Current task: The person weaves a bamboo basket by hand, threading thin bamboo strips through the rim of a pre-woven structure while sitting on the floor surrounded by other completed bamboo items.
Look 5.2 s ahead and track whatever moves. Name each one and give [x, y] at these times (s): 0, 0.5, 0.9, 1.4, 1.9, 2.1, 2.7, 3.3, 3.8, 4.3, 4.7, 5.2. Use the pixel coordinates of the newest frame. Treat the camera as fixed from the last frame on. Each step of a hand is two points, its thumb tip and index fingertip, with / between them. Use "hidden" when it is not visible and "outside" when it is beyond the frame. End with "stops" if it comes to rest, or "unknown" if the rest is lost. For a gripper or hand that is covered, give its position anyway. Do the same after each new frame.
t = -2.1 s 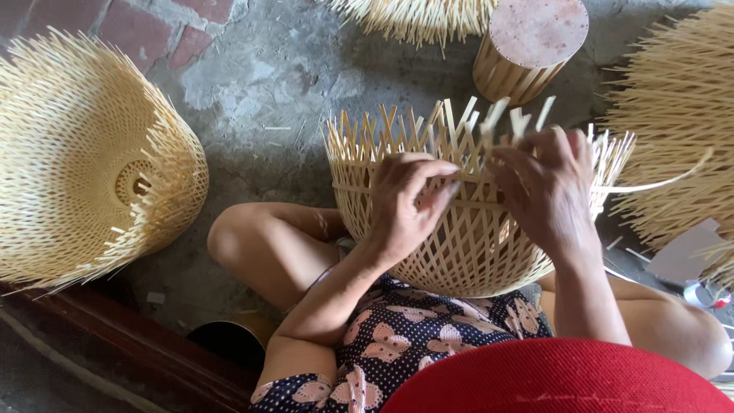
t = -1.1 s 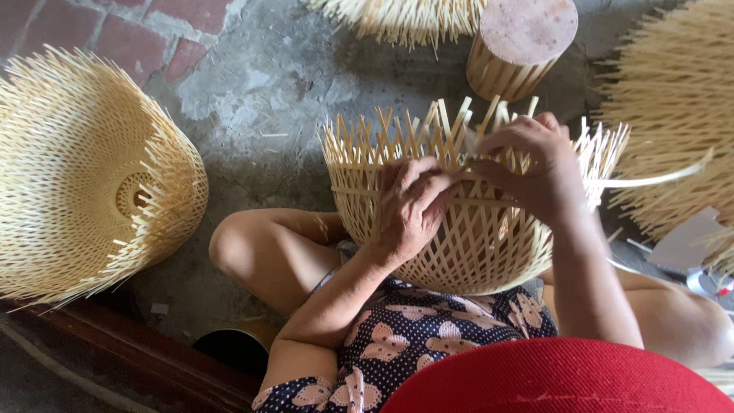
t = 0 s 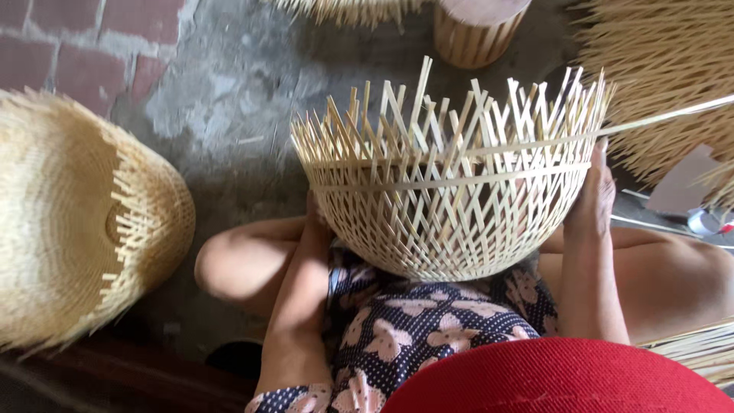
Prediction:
open-weave bamboo basket: [450, 189] [455, 193] [454, 194] [458, 192] [456, 198] [457, 198] [459, 201] [468, 205] [459, 204] [465, 200] [471, 199] [462, 202]
long thin bamboo strip: [614, 128] [611, 132] [604, 142] [605, 155] [609, 153] [606, 158] [616, 155] [629, 153] [613, 172] [620, 152] [598, 163] [622, 152]
left hand: [325, 170]/[332, 160] [327, 166]/[324, 158] [458, 173]/[456, 141] [455, 172]/[451, 100] [466, 173]/[466, 134] [477, 170]/[472, 147] [474, 177]/[464, 149] [481, 174]/[487, 142] [475, 165]/[503, 115] [493, 169]/[500, 109] [498, 173]/[499, 138] [487, 176]/[500, 149]
right hand: [608, 141]/[572, 139] [610, 144]/[583, 132] [547, 135]/[555, 129] [481, 169]/[492, 138] [484, 148]/[493, 148] [489, 152]/[497, 149] [509, 157]/[513, 147] [551, 139]/[526, 149] [527, 155]/[541, 141] [530, 150]/[549, 141] [518, 135]/[540, 106] [513, 164]/[506, 154]

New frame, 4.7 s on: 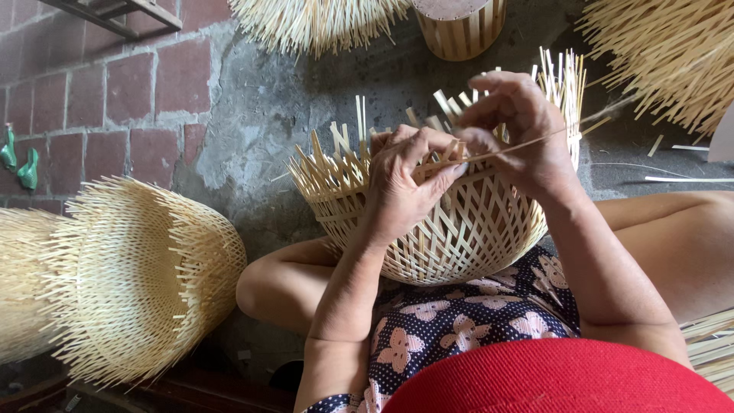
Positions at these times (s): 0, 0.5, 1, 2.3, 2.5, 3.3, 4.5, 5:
open-weave bamboo basket: [442, 197] [439, 201] [437, 199] [423, 198] [423, 197] [425, 201] [431, 200] [438, 195]
long thin bamboo strip: [556, 132] [584, 112] [573, 106] [530, 143] [543, 154] [554, 143] [549, 131] [546, 137]
left hand: [464, 165]/[446, 136] [461, 169]/[457, 143] [466, 169]/[453, 134] [437, 191]/[413, 166] [439, 192]/[417, 161] [436, 177]/[417, 173] [429, 184]/[404, 163] [427, 180]/[418, 164]
right hand: [473, 125]/[484, 93] [476, 153]/[470, 145] [478, 146]/[473, 136] [470, 165]/[475, 158] [480, 171]/[487, 169] [475, 171]/[480, 167] [516, 133]/[530, 135] [504, 156]/[525, 152]

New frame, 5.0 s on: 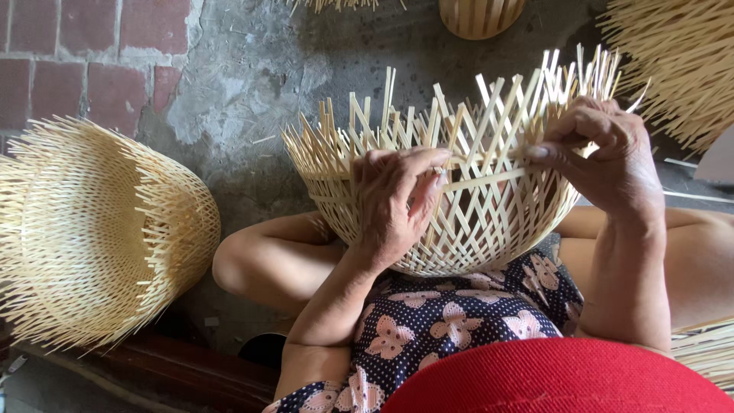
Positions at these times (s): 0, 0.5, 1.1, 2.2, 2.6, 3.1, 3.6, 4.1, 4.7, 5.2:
open-weave bamboo basket: [452, 187] [452, 186] [453, 190] [452, 195] [450, 191] [448, 194] [445, 196] [441, 194] [437, 197] [431, 196]
long thin bamboo strip: [579, 140] [606, 120] [602, 129] [625, 118] [632, 124] [618, 125] [613, 131] [597, 127] [578, 137] [575, 142]
left hand: [446, 170]/[443, 151] [456, 180]/[466, 167] [466, 198]/[443, 156] [473, 194]/[464, 172] [474, 190]/[467, 162] [477, 196]/[468, 167] [477, 196]/[468, 170] [447, 199]/[427, 191] [447, 203]/[436, 189] [449, 203]/[439, 191]
right hand: [524, 154]/[547, 153] [499, 235]/[509, 188] [552, 129]/[561, 125] [510, 142]/[514, 136] [491, 145]/[493, 120] [482, 145]/[486, 130] [470, 146]/[480, 134] [456, 154]/[457, 139] [452, 152]/[449, 137] [444, 151]/[446, 137]

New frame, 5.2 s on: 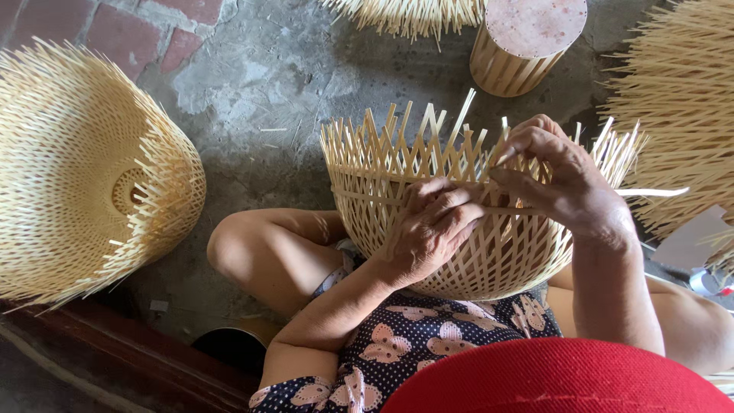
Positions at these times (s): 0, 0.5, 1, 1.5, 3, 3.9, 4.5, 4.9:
open-weave bamboo basket: [470, 213] [473, 213] [455, 213] [470, 210] [482, 210] stops
long thin bamboo strip: [619, 193] [608, 191] [610, 183] [610, 175] [602, 178] [602, 177] [603, 196] [595, 182]
left hand: [480, 224]/[480, 210] [353, 173]/[344, 160] [341, 174]/[338, 166] [337, 173]/[337, 172] [467, 192]/[475, 152] [458, 214]/[445, 201] [472, 200]/[468, 174] [469, 199]/[469, 157]
right hand: [496, 174]/[503, 162] [686, 193]/[709, 194] [604, 192]/[582, 190] [628, 185]/[602, 173] [516, 193]/[524, 179] [520, 208]/[532, 206] [474, 208]/[500, 187] [499, 183]/[512, 181]

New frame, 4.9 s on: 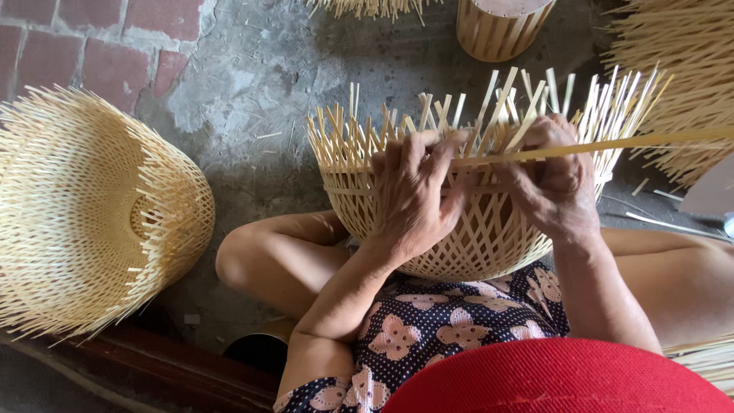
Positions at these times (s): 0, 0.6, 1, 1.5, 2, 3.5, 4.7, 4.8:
long thin bamboo strip: [596, 146] [603, 188] [565, 189] [587, 161] [608, 156] [626, 154] [550, 169] [552, 169]
left hand: [464, 179]/[456, 136] [478, 176]/[470, 159] [477, 177]/[463, 164] [477, 178]/[468, 161] [471, 187]/[470, 148] [474, 183]/[471, 144] [482, 184]/[474, 164] [482, 184]/[476, 165]
right hand: [491, 161]/[505, 157] [463, 197]/[489, 175] [563, 144]/[525, 136] [585, 144]/[551, 127] [496, 160]/[502, 149] [544, 180]/[560, 180] [497, 196]/[510, 165] [495, 194]/[507, 162]

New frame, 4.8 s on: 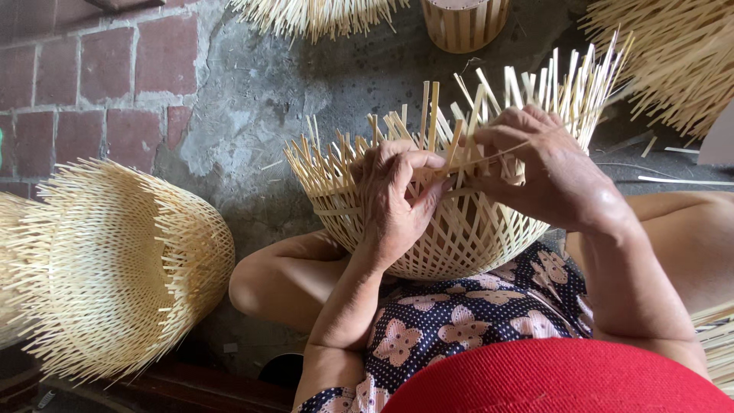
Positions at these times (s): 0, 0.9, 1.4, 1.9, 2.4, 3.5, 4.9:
long thin bamboo strip: [516, 148] [583, 147] [584, 138] [589, 140] [596, 135] [626, 171] [675, 119]
left hand: [451, 177]/[435, 161] [452, 180]/[441, 163] [455, 179]/[438, 151] [472, 182]/[451, 155] [469, 181]/[454, 156] [465, 178]/[441, 143] [480, 167]/[466, 149]
right hand: [467, 185]/[473, 149] [475, 165]/[489, 168] [499, 157]/[496, 160] [525, 155]/[519, 161] [481, 162]/[485, 153] [515, 166]/[518, 148] [540, 161]/[541, 146]

